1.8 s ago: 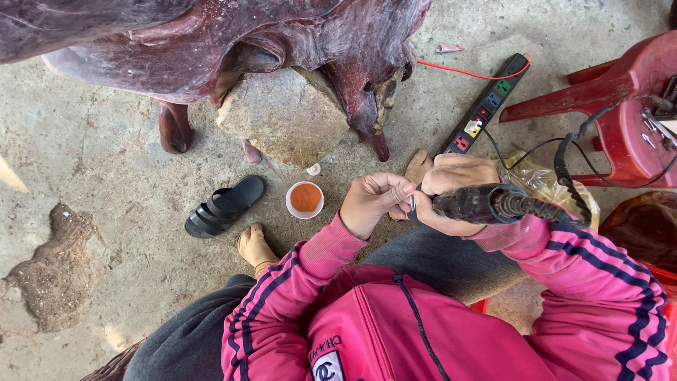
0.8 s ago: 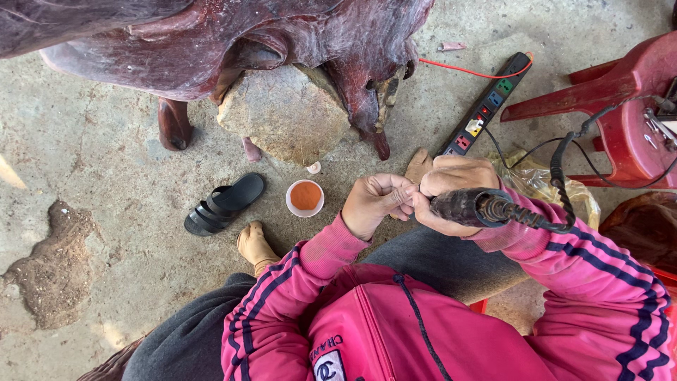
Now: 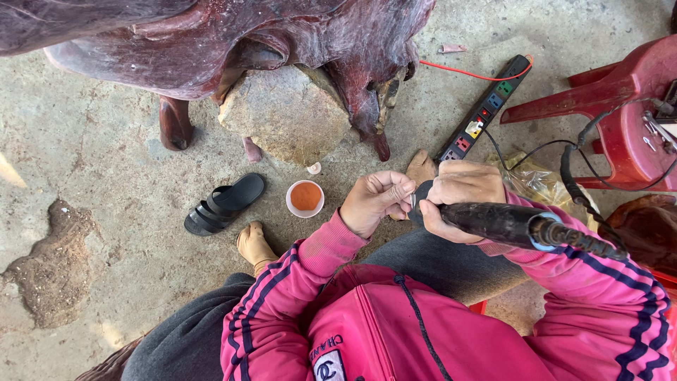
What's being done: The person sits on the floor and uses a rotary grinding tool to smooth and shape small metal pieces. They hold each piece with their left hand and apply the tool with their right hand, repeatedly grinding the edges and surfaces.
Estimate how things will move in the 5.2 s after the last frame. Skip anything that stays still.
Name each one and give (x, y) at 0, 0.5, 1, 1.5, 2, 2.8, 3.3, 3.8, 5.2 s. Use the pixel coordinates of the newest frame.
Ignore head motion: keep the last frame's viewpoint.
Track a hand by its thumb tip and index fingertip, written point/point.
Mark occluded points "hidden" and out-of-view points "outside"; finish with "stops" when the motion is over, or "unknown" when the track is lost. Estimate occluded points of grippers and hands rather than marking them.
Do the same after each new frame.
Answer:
black corded rotary grinding tool: (490, 221) (481, 220) (483, 226) (494, 212) (486, 218) (488, 221) (493, 191) (488, 209) (493, 199)
right hand: (424, 199)/(442, 204) (420, 198)/(437, 202) (422, 203)/(438, 206) (427, 188)/(443, 194) (422, 195)/(441, 201) (421, 201)/(441, 206) (425, 184)/(443, 189) (422, 199)/(439, 204) (426, 185)/(446, 191)

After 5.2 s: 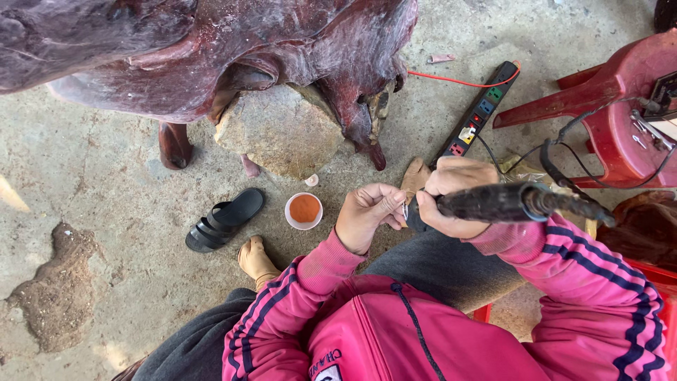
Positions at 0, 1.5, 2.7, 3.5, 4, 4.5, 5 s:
black corded rotary grinding tool: (484, 203) (441, 157) (466, 203) (460, 204) (456, 206) (466, 193) (462, 210)
small silver metal bit: (405, 208) (388, 185) (405, 201) (406, 207) stops
left hand: (396, 195)/(404, 200) (381, 180)/(386, 173) (394, 192)/(398, 193) (398, 194)/(405, 199) stops
right hand: (419, 192)/(438, 197) (397, 194)/(395, 189) (411, 191)/(430, 195) (405, 195)/(425, 197) (406, 202)/(422, 202) (411, 189)/(429, 189) (409, 199)/(426, 200)

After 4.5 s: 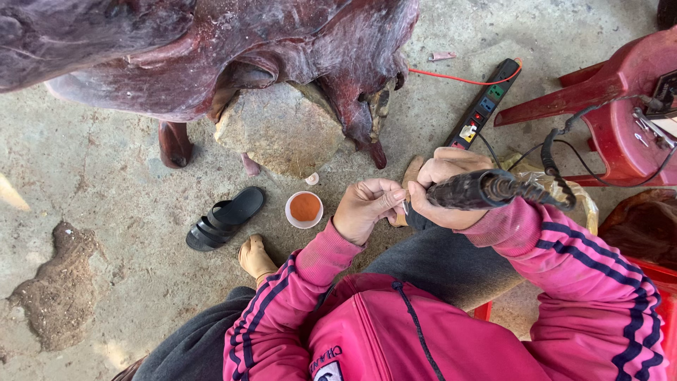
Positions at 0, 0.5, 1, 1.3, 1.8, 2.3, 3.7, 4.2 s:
black corded rotary grinding tool: (465, 190) (462, 207) (459, 208) (458, 207) (481, 187) (463, 212) (488, 199) (480, 218)
right hand: (410, 186)/(428, 186) (408, 196)/(426, 197) (408, 197)/(424, 200) (408, 199)/(423, 200) (418, 181)/(436, 182) (409, 199)/(427, 204) (418, 192)/(439, 196) (412, 203)/(431, 207)

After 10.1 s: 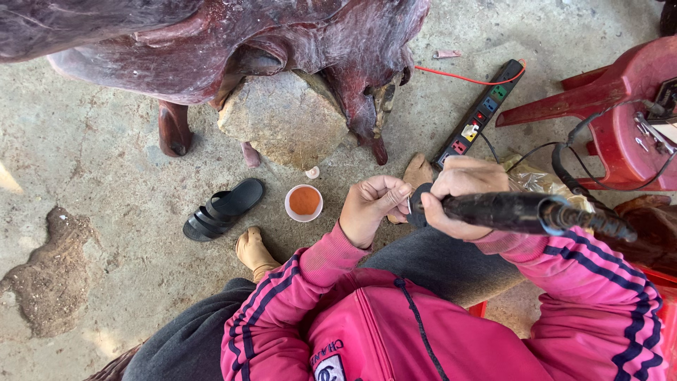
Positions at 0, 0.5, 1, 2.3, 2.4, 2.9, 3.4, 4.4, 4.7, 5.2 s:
black corded rotary grinding tool: (498, 211) (488, 216) (489, 195) (489, 221) (488, 214) (492, 227) (487, 232) (510, 205) (479, 159) (456, 172)
small silver metal bit: (408, 203) (413, 204) (411, 206) (410, 203) (411, 204) (410, 204) (410, 203) (405, 195) (390, 173) (400, 172)
left hand: (403, 188)/(409, 192) (406, 191)/(411, 196) (404, 190)/(410, 196) (405, 190)/(411, 196) (406, 190)/(411, 197) (406, 190)/(410, 197) (407, 190)/(411, 196) (396, 180)/(402, 185) (379, 162)/(384, 162) (393, 161)/(396, 161)
right hand: (424, 193)/(441, 197) (419, 199)/(439, 203) (423, 187)/(439, 188) (419, 202)/(438, 208) (420, 198)/(437, 201) (421, 204)/(440, 211) (423, 198)/(441, 204) (437, 182)/(455, 188) (420, 179)/(419, 171) (406, 187)/(411, 184)

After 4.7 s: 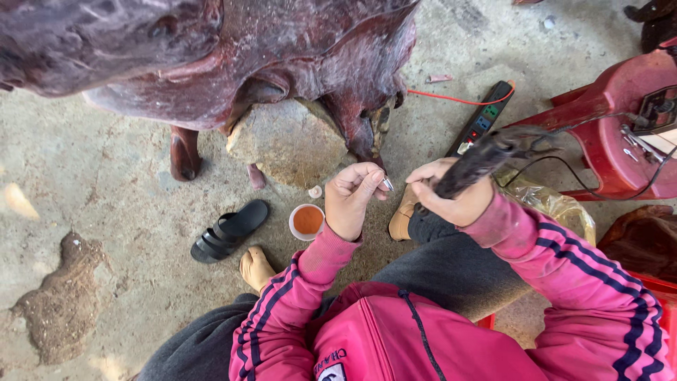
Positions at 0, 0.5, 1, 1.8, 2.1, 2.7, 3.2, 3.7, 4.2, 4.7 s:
black corded rotary grinding tool: (471, 168) (450, 181) (452, 177) (529, 213) (511, 238) (514, 234) (501, 245) (494, 238) stops
small silver metal bit: (387, 184) (397, 183) (403, 183) (402, 200) (410, 202) (414, 210) stops
left hand: (377, 174)/(382, 174) (390, 173)/(393, 173) (398, 172)/(399, 169) (395, 183)/(403, 186) (401, 187)/(410, 193) (406, 195)/(412, 202) (404, 196)/(409, 203) (407, 200)/(410, 206) stops
right hand: (417, 189)/(415, 181) (403, 196)/(408, 194) (417, 195)/(420, 193) (450, 195)/(469, 204) (438, 204)/(458, 214) (440, 202)/(458, 209) (433, 214)/(452, 222) (430, 210)/(448, 218) (430, 209)/(446, 217) (429, 215)/(447, 224)

